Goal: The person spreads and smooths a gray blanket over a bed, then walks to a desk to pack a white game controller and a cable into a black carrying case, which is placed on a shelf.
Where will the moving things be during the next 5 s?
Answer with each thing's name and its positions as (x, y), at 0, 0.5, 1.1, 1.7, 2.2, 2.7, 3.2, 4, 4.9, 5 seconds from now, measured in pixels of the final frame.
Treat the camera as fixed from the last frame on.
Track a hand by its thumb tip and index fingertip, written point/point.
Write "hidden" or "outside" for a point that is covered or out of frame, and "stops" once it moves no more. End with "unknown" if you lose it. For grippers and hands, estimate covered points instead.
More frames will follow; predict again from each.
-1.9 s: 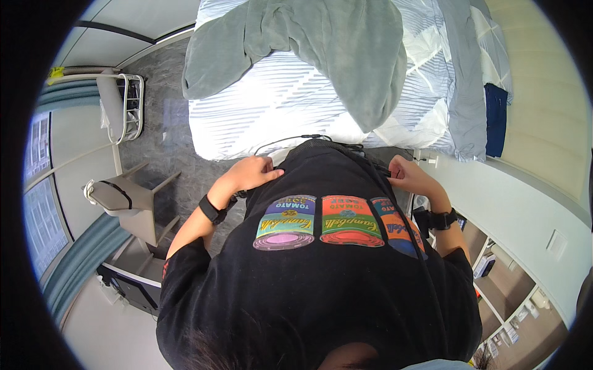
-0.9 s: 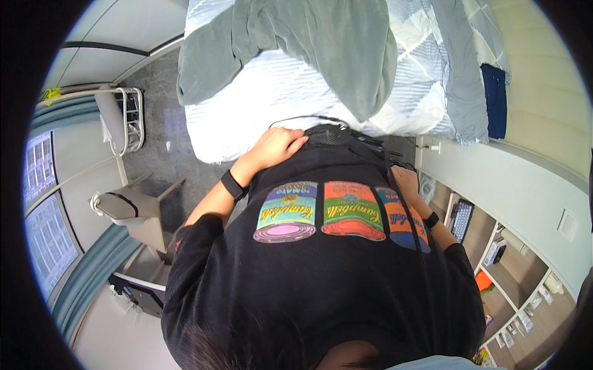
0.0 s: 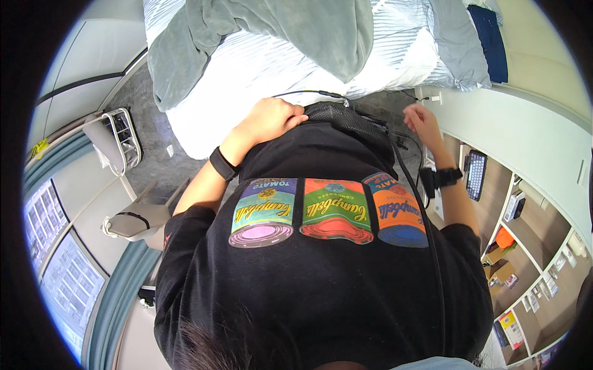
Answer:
left hand: (306, 120)/(293, 119) (327, 123)/(313, 105) (324, 120)/(326, 108) (317, 116)/(324, 106) (360, 137)/(376, 134) (360, 140)/(373, 140) (362, 121)/(378, 123) (380, 130)/(379, 127) (374, 125)/(368, 124) (375, 127)/(368, 124)
right hand: (409, 111)/(405, 114) (374, 115)/(370, 117) (380, 155)/(377, 153) (376, 156)/(376, 152) (385, 162)/(388, 159) (398, 160)/(401, 159) (393, 141)/(396, 139) (384, 125)/(385, 120) (380, 143)/(386, 141) (384, 145)/(390, 143)

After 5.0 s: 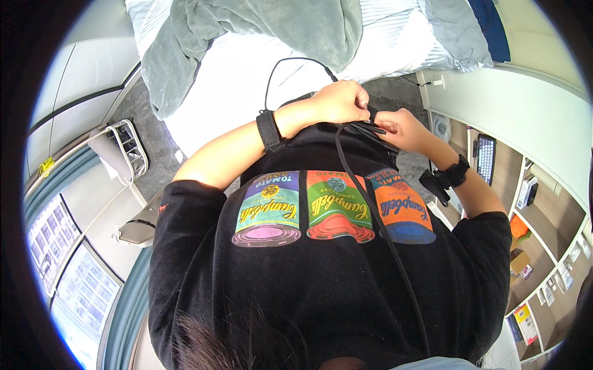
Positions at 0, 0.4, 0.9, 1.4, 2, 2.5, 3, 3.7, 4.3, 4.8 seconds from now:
gray fleece blanket: (261, 17) (261, 17) (261, 17) (261, 17) (261, 17) (261, 17) (261, 17) outside outside (249, 48)
left hand: (364, 115)/(357, 113) (364, 113)/(354, 114) (282, 126)/(275, 121) (297, 115)/(290, 113) (299, 109)/(295, 108) (168, 83)/(172, 78) (211, 79)/(210, 79) (190, 64)/(194, 65) (88, 125)/(93, 119) (95, 128)/(98, 117)
right hand: (377, 134)/(383, 131) (398, 139)/(407, 137) (405, 136)/(409, 134) (414, 141)/(412, 138) (414, 157)/(410, 152) (392, 65)/(388, 66) (328, 50)/(335, 46) (337, 30)/(344, 29) unknown

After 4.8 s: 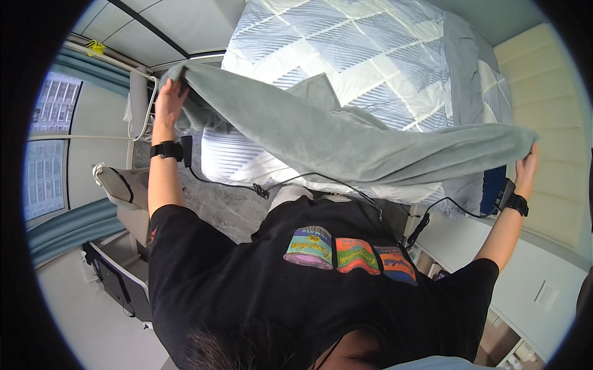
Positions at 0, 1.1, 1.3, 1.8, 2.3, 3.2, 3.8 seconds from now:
gray fleece blanket: (334, 143) (320, 141) (321, 141) (363, 34) (365, 12) (312, 97) (327, 98)
left hand: (169, 79)/(177, 72) (275, 163)/(277, 165) (272, 143)/(279, 146) outside unknown
right hand: (535, 143)/(527, 135) (360, 173)/(367, 187) (362, 171)/(364, 181) (514, 28)/(505, 31) unknown

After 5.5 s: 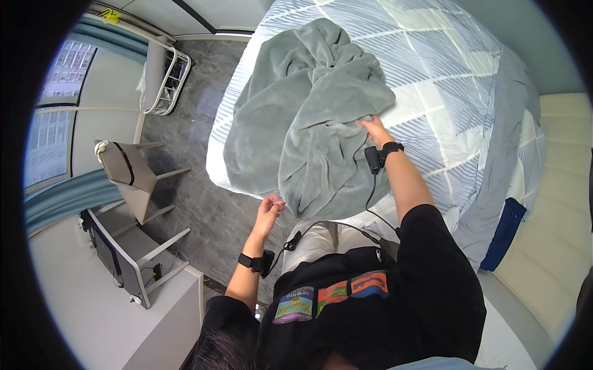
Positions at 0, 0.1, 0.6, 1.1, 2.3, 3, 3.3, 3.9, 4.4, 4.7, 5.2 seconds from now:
gray fleece blanket: (310, 120) (305, 118) (315, 121) (349, 142) (331, 133) (301, 137) (306, 144) (325, 139) (442, 137) (425, 133) (415, 145)
left hand: (277, 204)/(277, 197) (276, 196)/(276, 188) (317, 144)/(305, 125) (344, 159)/(325, 147) (333, 170)/(330, 165) (255, 170)/(253, 173) (301, 152)/(293, 131) (373, 194)/(373, 181) (364, 165)/(361, 158) (344, 181)/(335, 175) (338, 192)/(337, 197)
right hand: (360, 116)/(370, 112) (335, 129)/(335, 110) (430, 175)/(431, 167) (461, 257)/(462, 255) (356, 111)/(361, 109) (364, 166)/(368, 156) (352, 204)/(355, 195) (378, 197)/(376, 172) (553, 116)/(565, 115) (478, 185)/(484, 177) (452, 245)/(455, 246)

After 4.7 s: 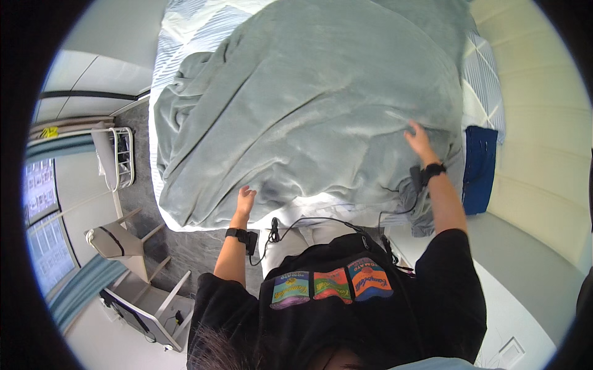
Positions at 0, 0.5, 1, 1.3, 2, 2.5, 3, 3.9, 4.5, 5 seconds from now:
gray fleece blanket: (320, 106) (327, 120) (326, 124) (312, 128) (273, 116) stops
left hand: (255, 191)/(250, 188) (267, 199)/(270, 203) (268, 203)/(272, 209) (274, 209)/(273, 212) (214, 255)/(216, 255) (197, 286)/(199, 284) (176, 258)/(178, 255) (126, 240)/(128, 238) (114, 203)/(116, 201) (120, 135)/(124, 132)
right hand: (408, 132)/(413, 120) (413, 205)/(420, 204) (494, 218)/(491, 217) (461, 200)/(465, 193) (311, 178)/(310, 167) (211, 215)/(210, 208) (194, 198)/(195, 199) (167, 188)/(171, 186) (161, 173)/(164, 170) (173, 144)/(175, 141)

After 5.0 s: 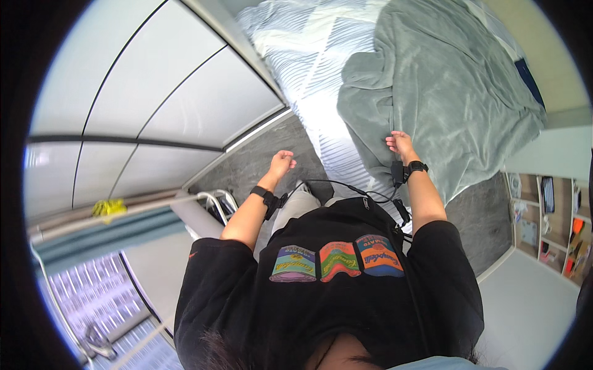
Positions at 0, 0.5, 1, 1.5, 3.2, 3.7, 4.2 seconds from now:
gray fleece blanket: (440, 97) (440, 97) (425, 103) (417, 83) (418, 100) (408, 82) (388, 84)
left hand: (289, 155)/(292, 152) (328, 96)/(327, 96) (369, 71)/(361, 74) (340, 30)/(343, 29) (348, 117)/(358, 120) (283, 59)/(285, 60) (276, 73)/(280, 78)
right hand: (395, 133)/(391, 132) (420, 176)/(418, 176) (392, 209)/(390, 210) (397, 203)/(394, 204) (404, 199)/(402, 199) (403, 202)/(402, 203) (392, 196)/(391, 197)

